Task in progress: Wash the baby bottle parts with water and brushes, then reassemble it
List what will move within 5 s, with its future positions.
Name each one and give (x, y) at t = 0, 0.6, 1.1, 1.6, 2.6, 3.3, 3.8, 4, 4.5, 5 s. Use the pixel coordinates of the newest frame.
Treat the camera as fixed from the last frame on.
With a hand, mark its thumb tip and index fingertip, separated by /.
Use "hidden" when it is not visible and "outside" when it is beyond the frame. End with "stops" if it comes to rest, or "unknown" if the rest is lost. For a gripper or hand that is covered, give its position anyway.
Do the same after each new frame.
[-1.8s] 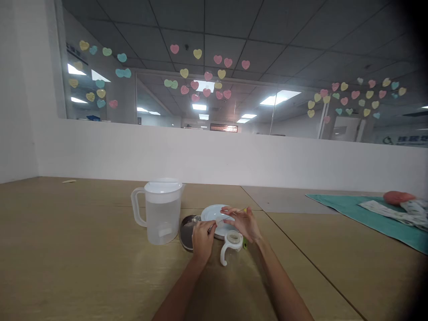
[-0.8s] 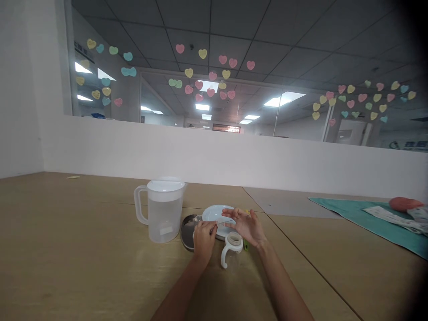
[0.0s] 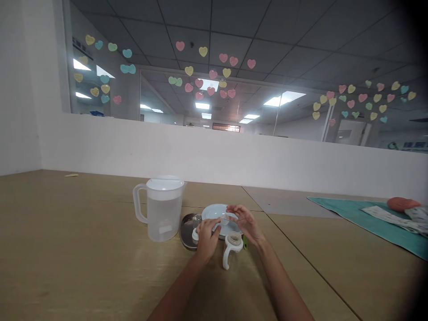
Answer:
clear straw with white weight: (224, 219) (224, 218) (223, 218) (224, 221) (218, 226) (220, 223) (220, 224) (222, 223) hidden hidden
thin wire straw brush: hidden hidden hidden hidden hidden (224, 221) (229, 216) (231, 214) (232, 217) (249, 211)
right hand: (246, 214)/(236, 211) (243, 217)/(238, 209) (235, 218)/(235, 210) (226, 219)/(229, 214) (223, 220)/(221, 222) (225, 219)/(223, 220) (233, 209)/(231, 209) (236, 208)/(236, 208) (245, 207)/(247, 207) (266, 207)/(267, 210)

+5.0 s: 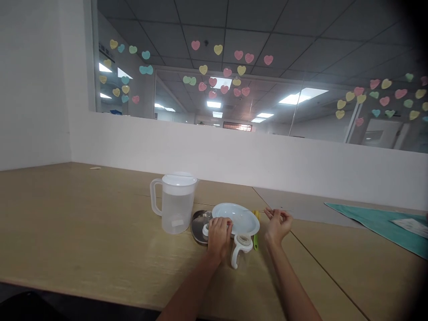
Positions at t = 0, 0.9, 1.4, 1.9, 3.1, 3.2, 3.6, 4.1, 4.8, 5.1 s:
white screw collar with nipple: (206, 230) (206, 230) hidden hidden (210, 224) (209, 221) (210, 220) (212, 216) (227, 217) (228, 218)
clear straw with white weight: hidden (232, 224) hidden hidden (249, 220) (249, 220) (252, 223) (244, 225) (244, 240) (244, 247)
thin wire straw brush: (261, 211) (236, 220) (233, 220) (230, 221) (232, 221) (232, 221) (232, 221) (232, 221) hidden hidden
left hand: (231, 224)/(232, 225) (232, 224)/(233, 225) (221, 221)/(226, 218) (207, 221)/(211, 222) (209, 224)/(211, 221) (208, 222)/(210, 218) (209, 217)/(211, 214) (209, 214)/(210, 213) (221, 220)/(224, 220) (221, 221)/(224, 221)
right hand: (279, 209)/(280, 212) (235, 220)/(234, 215) (242, 215)/(237, 207) (242, 221)/(236, 217) (254, 209)/(259, 204) (252, 210)/(256, 204) (254, 211)/(256, 205) (249, 214)/(251, 205) (246, 233)/(238, 218) (250, 235)/(241, 220)

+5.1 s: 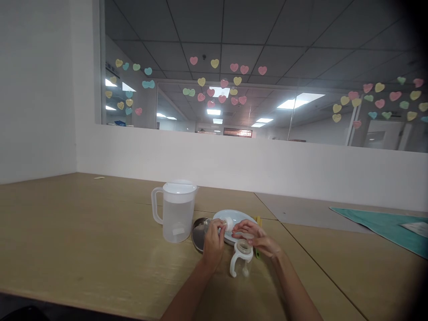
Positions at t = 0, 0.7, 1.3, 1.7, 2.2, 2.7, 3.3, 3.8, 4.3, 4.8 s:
white screw collar with nipple: (228, 225) (230, 225) (238, 224) (241, 224) (241, 225) (241, 224) (241, 220) (240, 231) (247, 242) (250, 240)
clear straw with white weight: (245, 254) (245, 263) (245, 263) (245, 263) (245, 263) (245, 263) (245, 263) (244, 267) (247, 268) (250, 265)
left hand: (222, 228)/(224, 228) (224, 228)/(227, 227) (231, 232)/(235, 232) (232, 233)/(237, 235) (233, 234)/(237, 234) (231, 233)/(236, 231) (225, 228)/(227, 222) (244, 255)/(237, 232) (240, 249)/(238, 236) (248, 255)/(242, 239)
right hand: (249, 242)/(241, 227) (247, 224)/(241, 215) (239, 228)/(237, 217) (242, 227)/(242, 209) (242, 229)/(240, 219) (242, 228)/(240, 219) (238, 220)/(244, 216) (241, 234)/(243, 221) (252, 244)/(248, 236) (259, 237)/(248, 234)

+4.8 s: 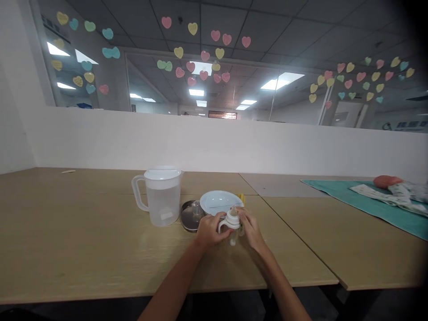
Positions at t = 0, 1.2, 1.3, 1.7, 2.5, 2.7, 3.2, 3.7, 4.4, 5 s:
clear baby bottle with white handles: (232, 231) (229, 231) (228, 232) (228, 231) (227, 231) (228, 230) (225, 228) (223, 228) stops
white screw collar with nipple: (233, 216) (231, 216) (231, 216) (229, 214) (228, 215) (229, 215) (229, 213) (225, 212) stops
left hand: (231, 229)/(226, 216) (228, 233)/(222, 225) (228, 231)/(222, 224) (231, 231)/(222, 223) (230, 231)/(222, 223) (229, 230)/(222, 222) (228, 229)/(222, 223) (224, 224)/(218, 221) (224, 228)/(219, 218) (196, 208)/(197, 198)
right hand: (240, 213)/(231, 211) (224, 216)/(231, 221) (226, 221)/(231, 223) (237, 215)/(235, 204) (233, 213)/(227, 209) (230, 221)/(230, 212) (230, 216)/(229, 204) (221, 212)/(226, 192) (224, 213)/(225, 211) (228, 214)/(224, 211)

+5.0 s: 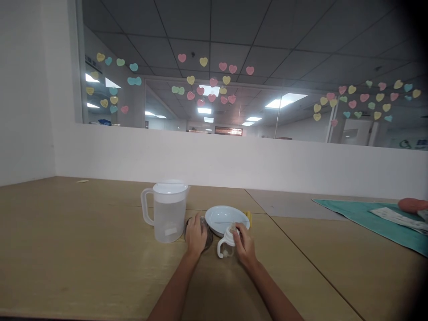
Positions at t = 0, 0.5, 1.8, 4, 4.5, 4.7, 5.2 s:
clear bottle cap: (202, 225) (201, 226) (230, 230) hidden hidden hidden hidden
left hand: (202, 223)/(203, 212) (203, 229)/(200, 220) (228, 234)/(229, 222) (233, 244)/(229, 227) (233, 244)/(230, 226) (230, 246)/(231, 227) (230, 247)/(224, 218)
right hand: (234, 232)/(231, 228) (236, 231)/(232, 228) (232, 235)/(233, 218) unknown

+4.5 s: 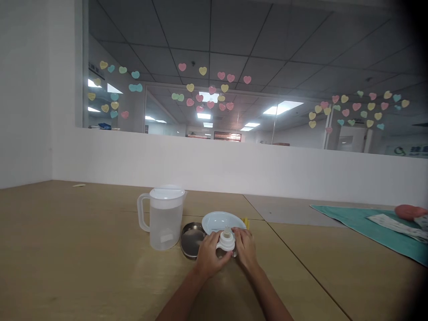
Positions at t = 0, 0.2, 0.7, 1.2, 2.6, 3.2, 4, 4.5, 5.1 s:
white screw collar with nipple: (227, 237) (228, 239) (228, 238) (234, 233) (246, 227) (238, 228) (241, 225) (243, 225) (240, 231)
left hand: (229, 252)/(227, 233) (227, 254)/(228, 234) (227, 255)/(221, 225) (227, 256)/(222, 227) (228, 254)/(224, 228) (229, 254)/(225, 228) (230, 254)/(226, 228) (230, 254)/(224, 227) (225, 248)/(219, 226)
right hand: (236, 230)/(231, 231) (225, 239)/(227, 234) (235, 231)/(231, 225) (229, 238)/(230, 228) (245, 230)/(246, 222) (233, 229)/(237, 228) (239, 229)/(244, 228) (243, 232)/(235, 220) (240, 231)/(239, 223)

